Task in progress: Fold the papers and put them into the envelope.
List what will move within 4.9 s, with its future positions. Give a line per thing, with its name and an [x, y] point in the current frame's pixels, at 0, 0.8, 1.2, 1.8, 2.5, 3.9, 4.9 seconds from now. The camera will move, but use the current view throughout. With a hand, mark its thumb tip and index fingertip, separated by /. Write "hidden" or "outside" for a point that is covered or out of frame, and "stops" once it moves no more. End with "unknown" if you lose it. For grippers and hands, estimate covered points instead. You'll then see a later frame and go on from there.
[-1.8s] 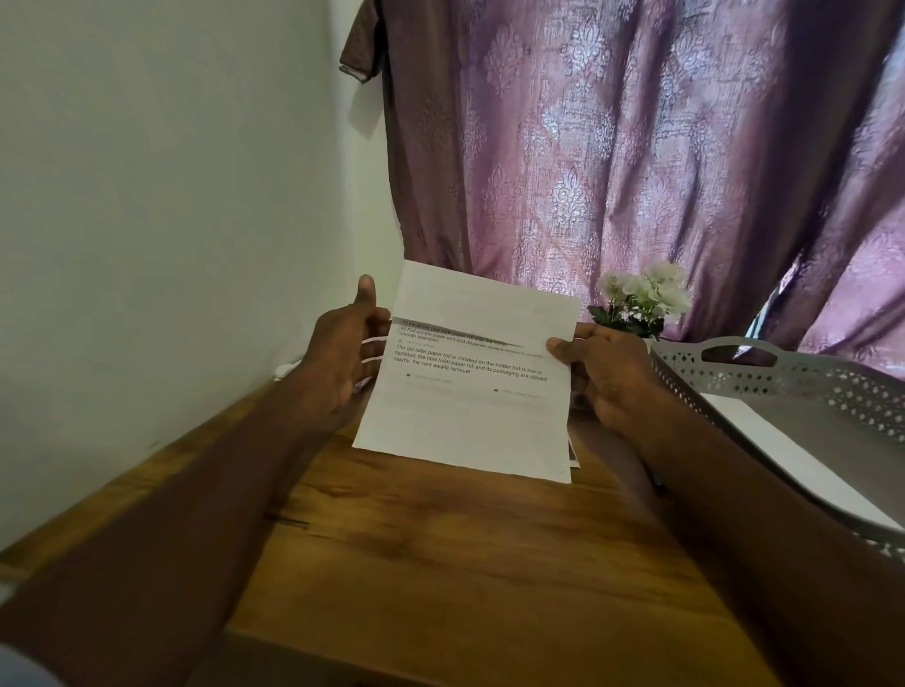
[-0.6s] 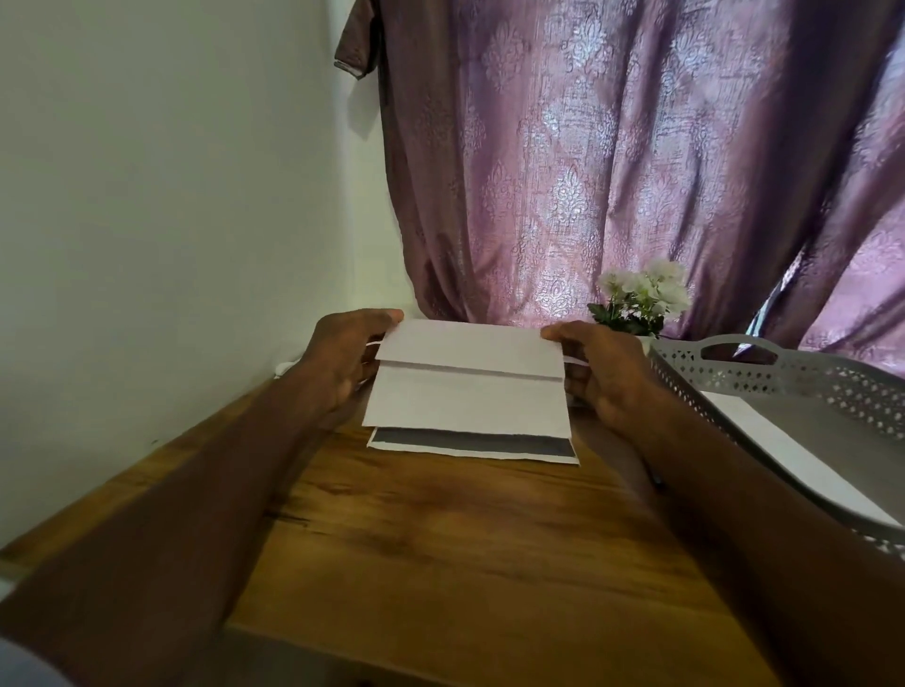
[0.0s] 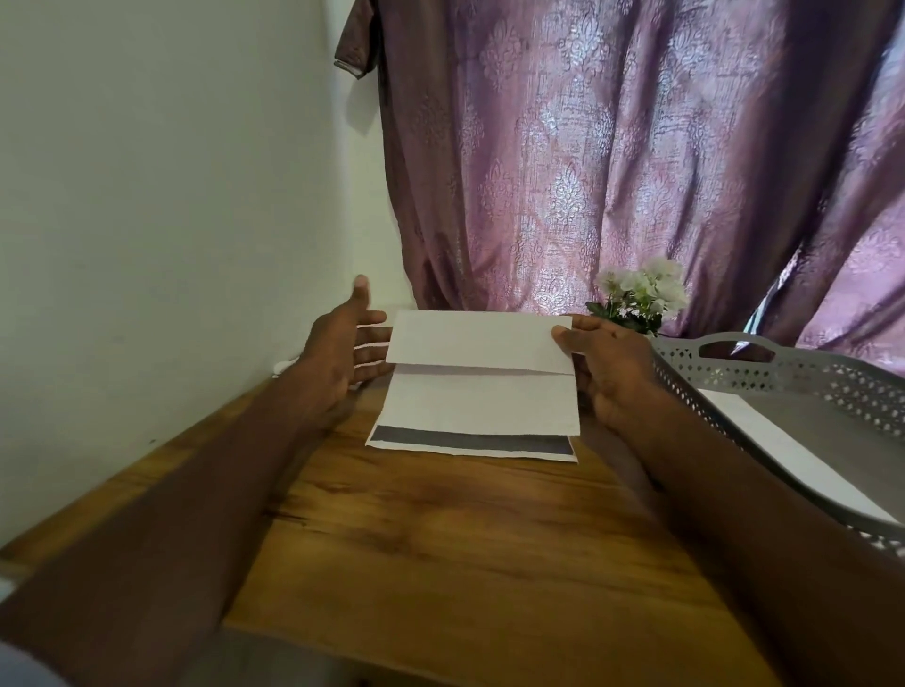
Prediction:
white printed letter sheet: [479, 373] [472, 339] [471, 357] [471, 364] [471, 540] [449, 557] [478, 373]
left hand: [370, 285]/[389, 319] [416, 329]/[404, 332] [389, 339]/[405, 326] [399, 335]/[408, 324] [462, 466]/[463, 433] [395, 521]/[360, 473] [442, 356]/[431, 369]
right hand: [551, 336]/[559, 325] [527, 354]/[538, 342] [551, 359]/[536, 344] [551, 365]/[532, 338] [511, 477]/[519, 466] [523, 528]/[562, 506] [496, 362]/[522, 355]

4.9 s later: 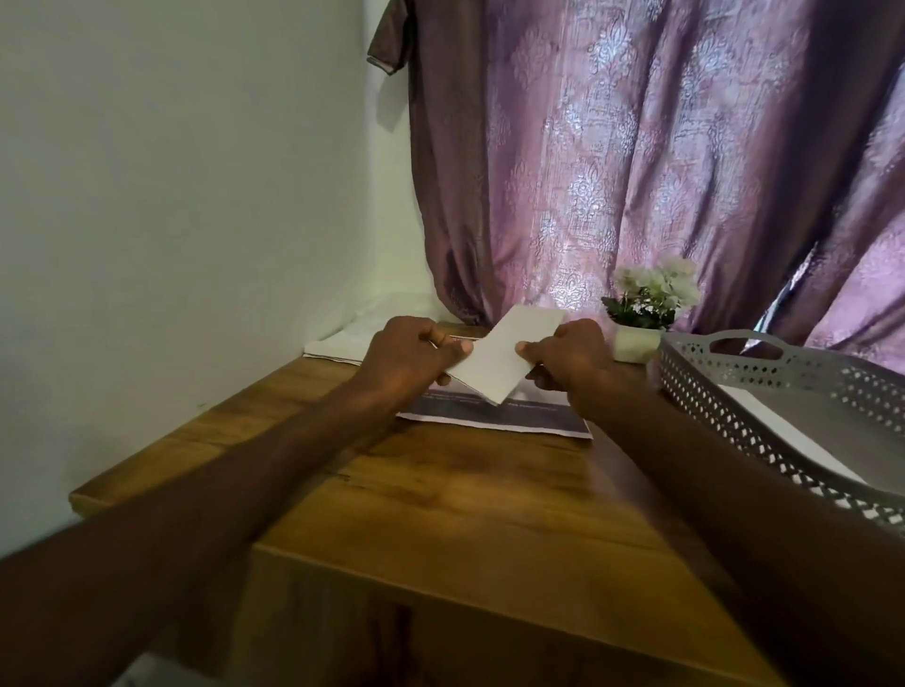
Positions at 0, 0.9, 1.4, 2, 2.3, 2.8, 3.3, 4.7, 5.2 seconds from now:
white printed letter sheet: [505, 353] [483, 385] [490, 381] [490, 381] [490, 381] [490, 381] [490, 381] [534, 341] [502, 325]
long white envelope with yellow flap strip: [353, 337] [353, 337] [353, 337] [344, 332] [415, 291] [440, 370] [399, 393] [392, 415] [382, 428]
left hand: [469, 338]/[458, 350] [382, 334]/[383, 329] [324, 353]/[328, 338] [311, 298]/[321, 306] [308, 271]/[329, 297] [492, 256]/[493, 300] [452, 334]/[465, 334] [424, 325]/[427, 329] [431, 324]/[433, 335]
right hand: [517, 348]/[541, 343] [495, 372]/[513, 370] [406, 344]/[413, 337] [369, 328]/[372, 319] [471, 281]/[465, 276] [547, 264]/[531, 265] [517, 290]/[515, 290] [545, 329]/[534, 306] [499, 320]/[517, 296]

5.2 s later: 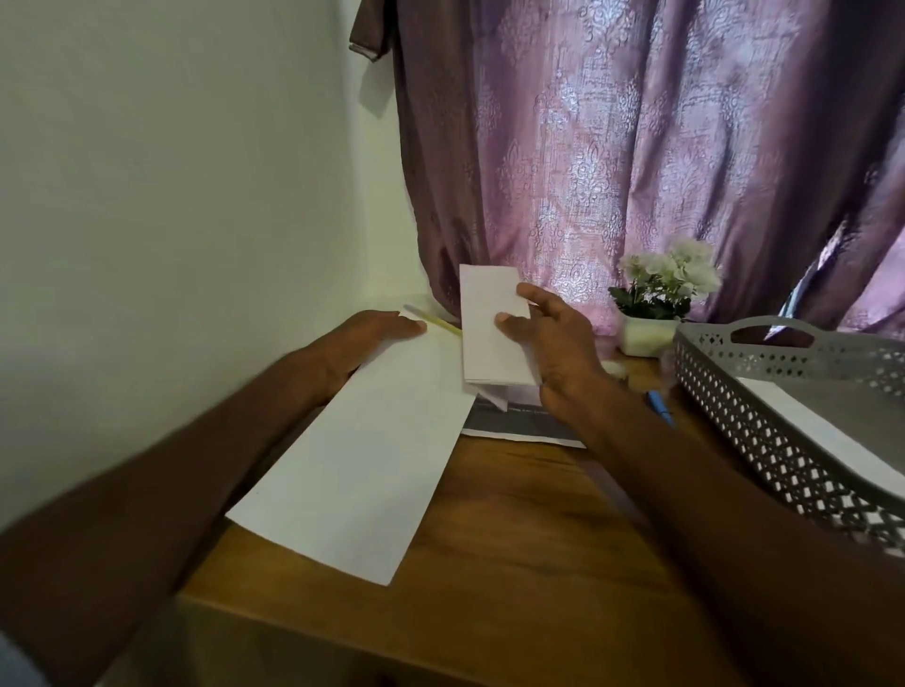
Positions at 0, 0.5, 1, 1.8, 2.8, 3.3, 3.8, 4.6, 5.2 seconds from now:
white printed letter sheet: [493, 330] [510, 368] [511, 287] [549, 274] [531, 284] [537, 280] [524, 284] [495, 299] [492, 320]
long white envelope with yellow flap strip: [372, 446] [373, 457] [383, 446] [398, 470] [391, 476] [393, 474] [394, 481] [401, 467] [398, 475]
left hand: [422, 329]/[426, 340] [427, 329]/[432, 336] [419, 321]/[425, 337] [464, 365]/[469, 349] [470, 372]/[472, 352] [467, 370]/[472, 352] [474, 368]/[481, 351] [440, 320]/[455, 341] [441, 322]/[456, 343]
right hand: [495, 322]/[514, 293] [498, 360]/[528, 319] [501, 323]/[504, 303] [552, 298]/[558, 278] [529, 303]/[540, 290] [532, 299]/[545, 286] [511, 309]/[519, 303] [501, 323]/[503, 328] [526, 315]/[527, 318]

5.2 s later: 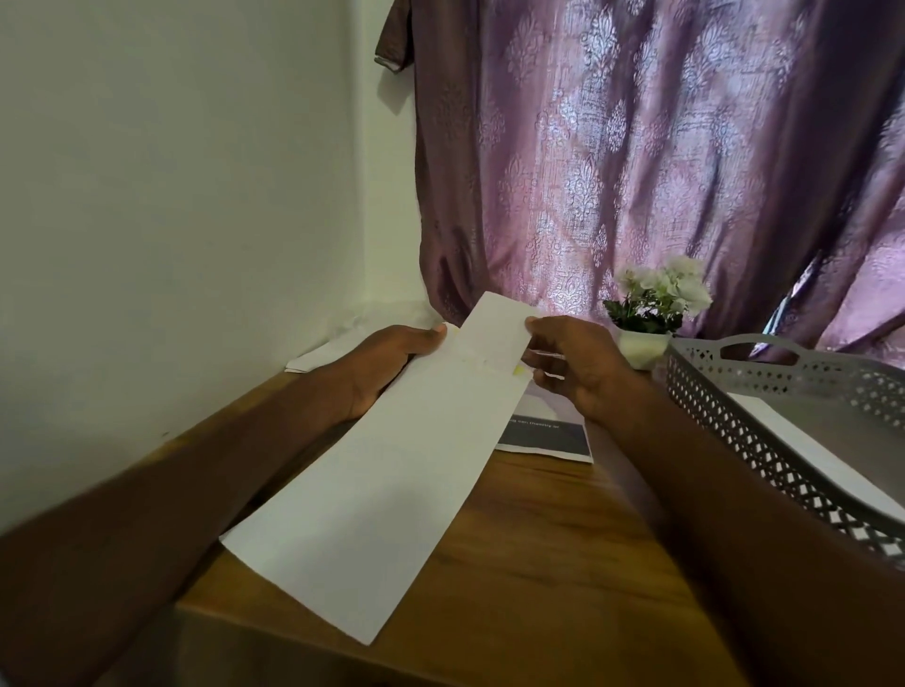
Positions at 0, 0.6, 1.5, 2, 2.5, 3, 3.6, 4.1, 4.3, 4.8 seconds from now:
long white envelope with yellow flap strip: [393, 482] [390, 475] [386, 481] [392, 472] [395, 474] [392, 475] [397, 476] [413, 472] stops
left hand: [440, 329]/[454, 351] [437, 326]/[447, 346] [442, 329]/[447, 357] [434, 320]/[441, 346] [432, 320]/[439, 346] [446, 329]/[449, 345] [441, 327]/[443, 342] [442, 334]/[452, 351] [445, 333]/[456, 353] [453, 351]/[453, 345]
right hand: [523, 325]/[525, 328] [504, 343]/[500, 345] [483, 361]/[485, 348] [497, 309]/[484, 342] [494, 308]/[482, 350] [504, 294]/[489, 365] [500, 306]/[487, 358] [490, 308]/[493, 360] [494, 309]/[499, 361] [480, 367]/[485, 348]

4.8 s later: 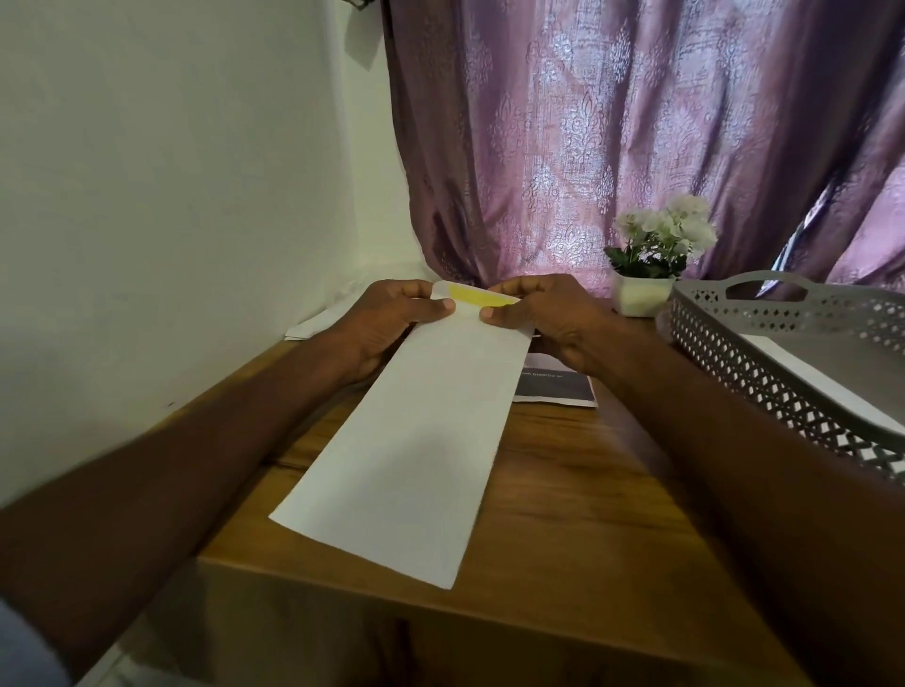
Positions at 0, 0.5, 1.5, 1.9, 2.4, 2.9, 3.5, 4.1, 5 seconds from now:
long white envelope with yellow flap strip: [421, 432] [422, 431] [441, 419] [450, 431] [444, 440] [449, 426] [440, 426] [451, 440] [423, 425]
left hand: [452, 307]/[452, 301] [427, 285]/[448, 296] [432, 286]/[429, 267] [427, 286]/[425, 272] [446, 289]/[441, 304] [433, 281]/[431, 294] [409, 275]/[403, 298] [439, 288]/[432, 303] [324, 396]/[334, 380]
right hand: [481, 322]/[485, 302] [496, 313]/[473, 304] [507, 294]/[505, 291] [481, 307]/[487, 288] [464, 309]/[470, 293] [491, 277]/[486, 287] [483, 301]/[490, 283] [465, 304]/[462, 296] [537, 453]/[512, 414]

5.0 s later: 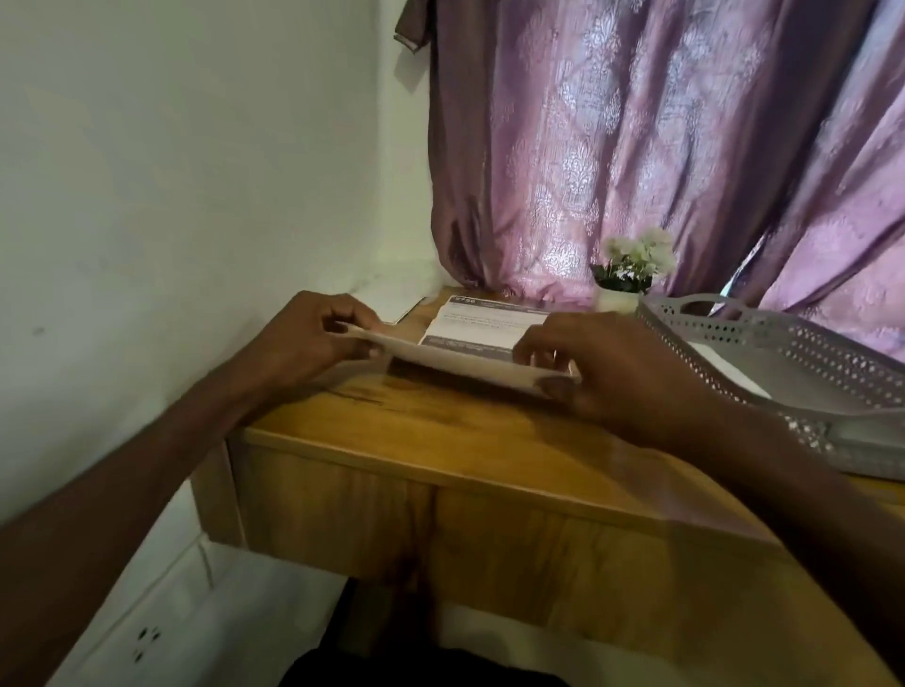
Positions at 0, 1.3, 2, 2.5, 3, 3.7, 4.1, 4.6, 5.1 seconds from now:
long white envelope with yellow flap strip: [460, 363] [501, 410] stops
small roll of stamps: [587, 329] [587, 329] [573, 328] [578, 311] [522, 304] [535, 313] hidden hidden hidden
left hand: [377, 349]/[385, 338] [439, 393]/[432, 357] [532, 313]/[533, 298] [523, 301]/[533, 288] [516, 266]/[519, 284] [507, 269]/[506, 274] [514, 279]/[514, 282] [515, 279]/[515, 282] [520, 275]/[521, 280]
right hand: [531, 390]/[517, 362] [562, 412]/[582, 384] [574, 334]/[567, 311] [564, 314]/[570, 302] [525, 302]/[521, 294] [534, 305]/[535, 310] [568, 334]/[584, 334] [538, 265]/[534, 295] [522, 292]/[523, 293]

